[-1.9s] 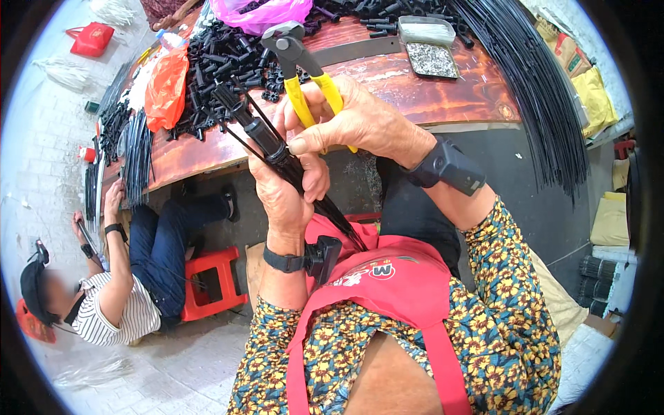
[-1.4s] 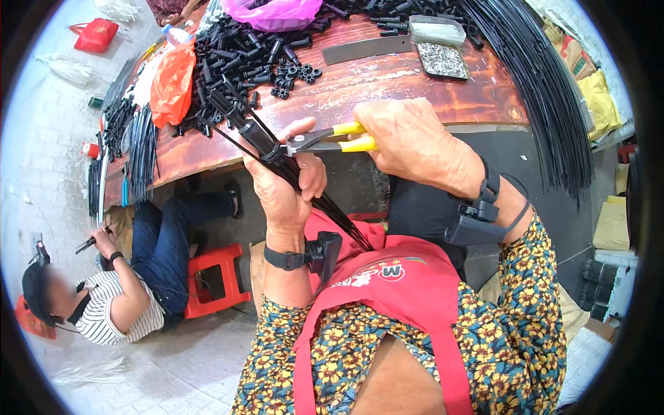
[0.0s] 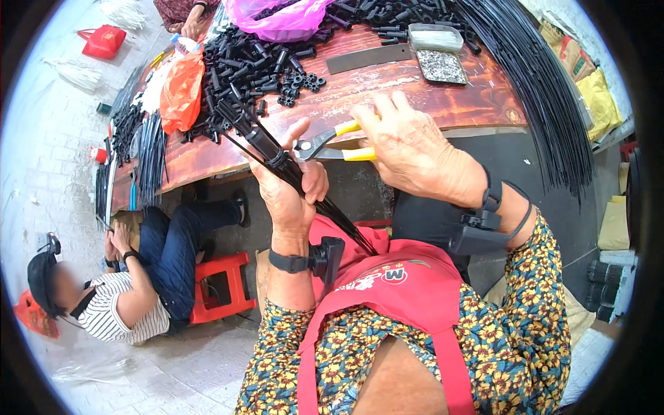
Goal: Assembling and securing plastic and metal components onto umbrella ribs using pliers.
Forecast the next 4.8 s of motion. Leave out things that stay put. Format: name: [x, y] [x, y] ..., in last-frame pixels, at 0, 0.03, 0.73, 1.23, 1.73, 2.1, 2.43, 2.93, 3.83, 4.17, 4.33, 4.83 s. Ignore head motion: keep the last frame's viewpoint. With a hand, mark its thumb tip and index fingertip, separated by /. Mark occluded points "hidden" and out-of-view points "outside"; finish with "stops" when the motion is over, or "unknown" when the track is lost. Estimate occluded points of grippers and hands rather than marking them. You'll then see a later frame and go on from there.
yellow-handled pliers: [334, 144] [336, 144] [324, 143] [326, 139] [322, 134] [311, 136] [375, 92] [374, 98] stops
bundle of black umbrella ribs: [295, 177] [294, 177] [295, 177] [295, 178] [294, 175] [278, 190] [262, 207] [260, 211] [276, 210] [236, 236] [215, 259] [194, 279]
left hand: [239, 152]/[306, 120] [238, 153]/[306, 121] [238, 150]/[312, 126] [239, 152]/[302, 123] [237, 154]/[311, 126] [215, 167]/[271, 125] [206, 180]/[244, 146] [210, 185]/[237, 156] [215, 168]/[243, 145] [156, 206]/[168, 182] [125, 248]/[128, 225] [115, 296]/[111, 279]
right hand: [375, 142]/[369, 121] [377, 143]/[371, 122] [367, 133]/[366, 118] [367, 131]/[368, 117] [352, 121]/[353, 106] [349, 132]/[347, 116] [388, 108]/[399, 84] [384, 113]/[400, 88] [378, 211]/[375, 206] [381, 243]/[377, 232] [382, 240]/[382, 229] [412, 176]/[414, 171]

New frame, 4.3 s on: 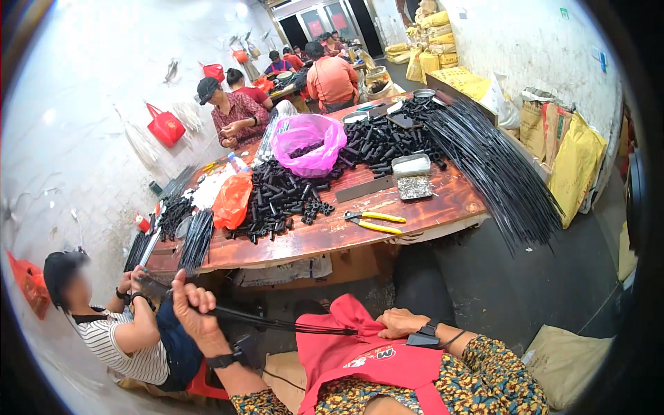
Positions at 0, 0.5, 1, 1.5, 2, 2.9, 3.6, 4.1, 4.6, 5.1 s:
bundle of black umbrella ribs: [239, 316] [214, 333] [229, 326] [297, 306] [362, 308] [330, 256] [332, 242] [330, 234] [329, 244] [321, 243]
left hand: [173, 284]/[181, 270] [141, 317]/[144, 304] [145, 311]/[149, 298] [193, 274]/[207, 269] [266, 258]/[280, 257] [323, 233]/[313, 210] [325, 213]/[328, 204] [322, 209]/[330, 211] [305, 213]/[333, 225] [296, 216]/[330, 224]
right hand: [380, 334]/[381, 327] [405, 280]/[407, 276] [403, 302]/[405, 299] [405, 301]/[408, 300] [339, 323]/[331, 286] [348, 308]/[354, 303] [315, 197]/[326, 199] [323, 187]/[332, 191] [331, 194]/[329, 194] [319, 188]/[316, 180]

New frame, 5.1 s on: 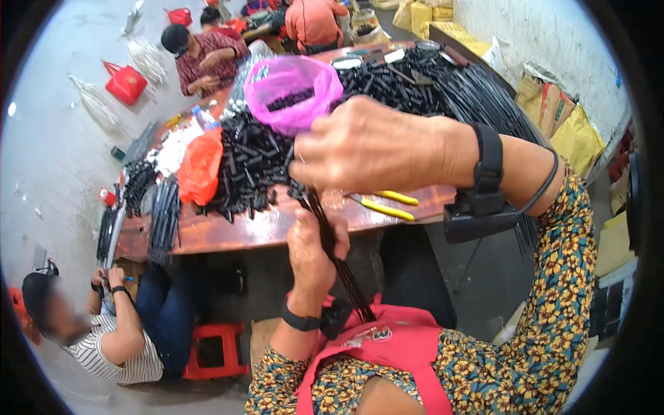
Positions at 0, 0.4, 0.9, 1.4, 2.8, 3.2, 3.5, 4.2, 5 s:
left hand: [297, 214]/[340, 219] [261, 212]/[330, 213] [275, 184]/[291, 188] [261, 182]/[286, 184] [263, 180]/[280, 183] [269, 187]/[284, 188] [281, 187]/[282, 181] [293, 199]/[295, 174] [280, 185]/[284, 181]
right hand: [332, 176]/[328, 165] [308, 216]/[305, 210] [291, 204]/[304, 201] [300, 193]/[299, 199] [291, 197]/[293, 198] [293, 197]/[297, 210] [294, 191]/[307, 207] [303, 205]/[296, 188] [294, 193]/[312, 209]

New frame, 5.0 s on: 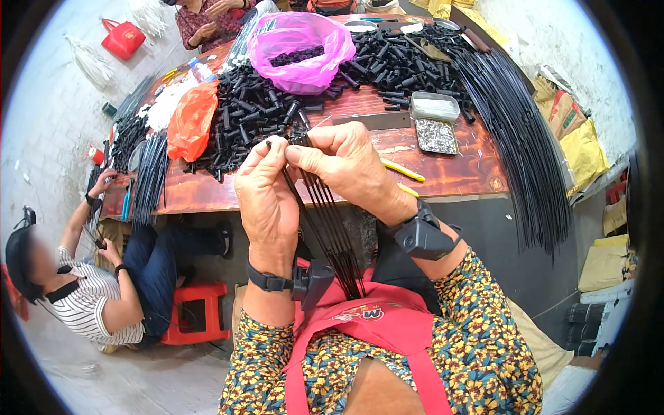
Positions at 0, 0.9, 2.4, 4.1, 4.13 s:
bundle of black umbrella ribs: [328, 218] [329, 213] [343, 236] [353, 199] [354, 200]
left hand: [275, 143]/[281, 138] [283, 141]/[294, 131] [291, 137]/[298, 144] [269, 184]/[268, 178] [266, 185]/[265, 180]
right hand: [291, 153]/[310, 173] [297, 147]/[290, 149] [309, 171]/[327, 187] [333, 137]/[328, 141] [334, 136]/[330, 141]

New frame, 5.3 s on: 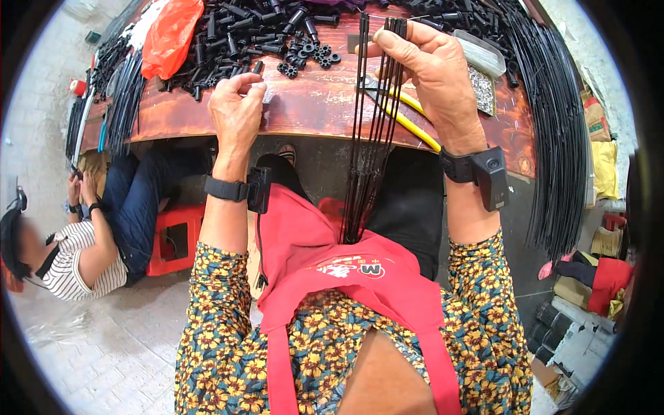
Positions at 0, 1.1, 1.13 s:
bundle of black umbrella ribs: [368, 133] [372, 174] [371, 174]
left hand: [260, 85]/[255, 78] [234, 60]/[242, 54] [221, 55]/[233, 47]
right hand: [384, 35]/[373, 38] [364, 66]/[358, 73] [356, 66]/[353, 76]

